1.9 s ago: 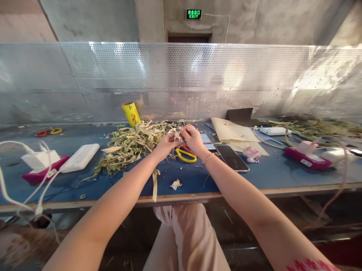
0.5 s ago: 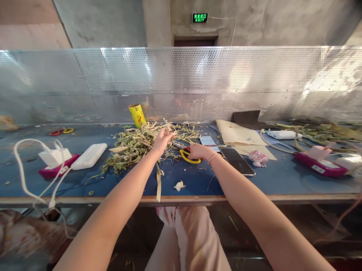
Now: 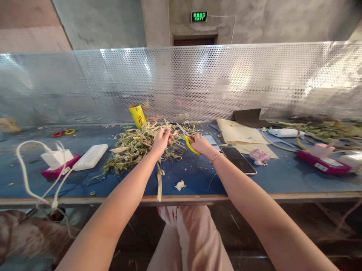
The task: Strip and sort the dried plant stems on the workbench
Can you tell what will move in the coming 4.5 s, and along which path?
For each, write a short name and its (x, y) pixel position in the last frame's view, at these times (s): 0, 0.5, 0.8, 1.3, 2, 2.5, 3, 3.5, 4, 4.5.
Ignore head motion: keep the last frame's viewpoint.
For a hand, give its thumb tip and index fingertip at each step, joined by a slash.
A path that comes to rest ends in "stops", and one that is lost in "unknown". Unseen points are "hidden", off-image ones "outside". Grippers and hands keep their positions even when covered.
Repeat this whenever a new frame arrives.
scissors with red and yellow handles: (189, 140) (189, 137) (190, 138) (190, 139) (191, 138) (192, 138) (192, 134) stops
left hand: (171, 128)/(171, 132) (168, 130)/(167, 132) (165, 128)/(165, 131) (165, 129)/(164, 133) (167, 131)/(165, 135) (166, 131)/(167, 133) (166, 130)/(165, 129) (165, 132)/(162, 130) (164, 132)/(161, 130) (168, 133)/(164, 131)
right hand: (192, 145)/(192, 142) (186, 142)/(192, 135) (187, 141)/(191, 135) (188, 142)/(190, 138) (189, 141)/(190, 139) (190, 138)/(194, 138) (193, 139)/(196, 133) stops

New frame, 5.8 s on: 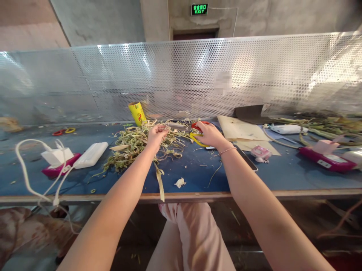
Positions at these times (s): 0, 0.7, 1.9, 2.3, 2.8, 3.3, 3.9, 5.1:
left hand: (169, 130)/(165, 128) (169, 131)/(165, 129) (170, 131)/(172, 125) (168, 128)/(165, 124) (165, 124)/(165, 123) (162, 123)/(161, 129) stops

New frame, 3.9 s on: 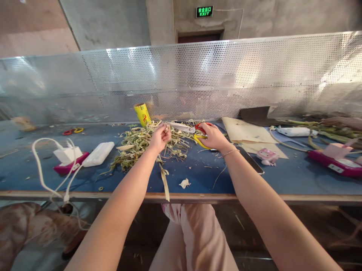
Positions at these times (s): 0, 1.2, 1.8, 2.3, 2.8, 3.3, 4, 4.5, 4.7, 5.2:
scissors with red and yellow handles: (196, 132) (196, 130) (197, 131) (196, 138) (195, 152) stops
small dried plant stem: (167, 129) (168, 128) (168, 128) (169, 125) (177, 132) (184, 134) stops
left hand: (168, 124)/(165, 130) (169, 125)/(167, 130) (170, 125)/(168, 128) (171, 130)/(172, 125) (178, 134)/(175, 128) (185, 140)/(183, 134) (185, 143)/(185, 140) (186, 138)/(185, 138) (188, 139)/(186, 141) (185, 140)/(184, 140)
right hand: (197, 138)/(198, 130) (200, 135)/(200, 132) (200, 135)/(200, 130) (195, 140)/(198, 138) (189, 138)/(190, 137) (187, 134)/(186, 132) (187, 138)/(187, 136) (189, 135)/(188, 134) stops

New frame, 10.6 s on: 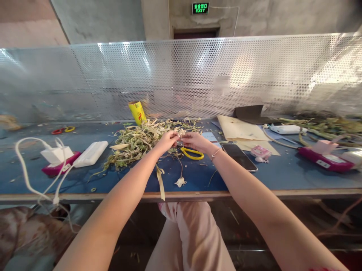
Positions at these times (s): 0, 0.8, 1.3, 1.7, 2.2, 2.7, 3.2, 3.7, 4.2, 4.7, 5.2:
dried stem with long pale leaves: hidden hidden hidden hidden hidden hidden (177, 136) (184, 113) (181, 130) (180, 141) (176, 139)
left hand: (179, 136)/(179, 137) (156, 131)/(145, 120) (174, 143)/(174, 138) (171, 141)/(177, 141) (164, 137)/(168, 131) (163, 142)/(168, 136) (165, 134)/(170, 133) (162, 126)/(165, 125) (178, 139)/(179, 135) (178, 133)/(176, 134) (176, 133)/(176, 133)
right hand: (179, 141)/(181, 139) (183, 143)/(181, 144) (185, 146)/(182, 146) (185, 146)/(182, 146) (181, 143)/(179, 140) (181, 145)/(178, 140) (183, 140)/(180, 139) (193, 128)/(188, 124) (186, 131)/(183, 132) (180, 140)/(181, 140) (179, 140)/(181, 143)

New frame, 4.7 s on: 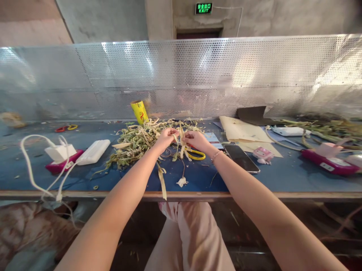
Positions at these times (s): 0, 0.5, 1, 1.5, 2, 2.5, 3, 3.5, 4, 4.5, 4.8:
dried stem with long pale leaves: (182, 141) (178, 138) (173, 132) (173, 130) (185, 127) (184, 130) (185, 129) (185, 132) stops
left hand: (180, 133)/(178, 134) (178, 133)/(178, 133) (169, 127)/(168, 129) (168, 128)/(164, 128) (173, 142)/(173, 133) (184, 139)/(182, 142) (179, 134)/(181, 134) (180, 139)/(180, 140) (182, 138)/(182, 136) (183, 135)/(180, 140) (184, 137)/(179, 141)
right hand: (182, 140)/(182, 140) (181, 140)/(183, 143) (185, 137)/(185, 139) (184, 133)/(186, 137) (189, 129)/(190, 133) (187, 136)/(185, 133) (184, 135)/(186, 141) (189, 129)/(192, 137) (190, 126)/(186, 129) (184, 134)/(184, 133) (183, 134)/(187, 138)

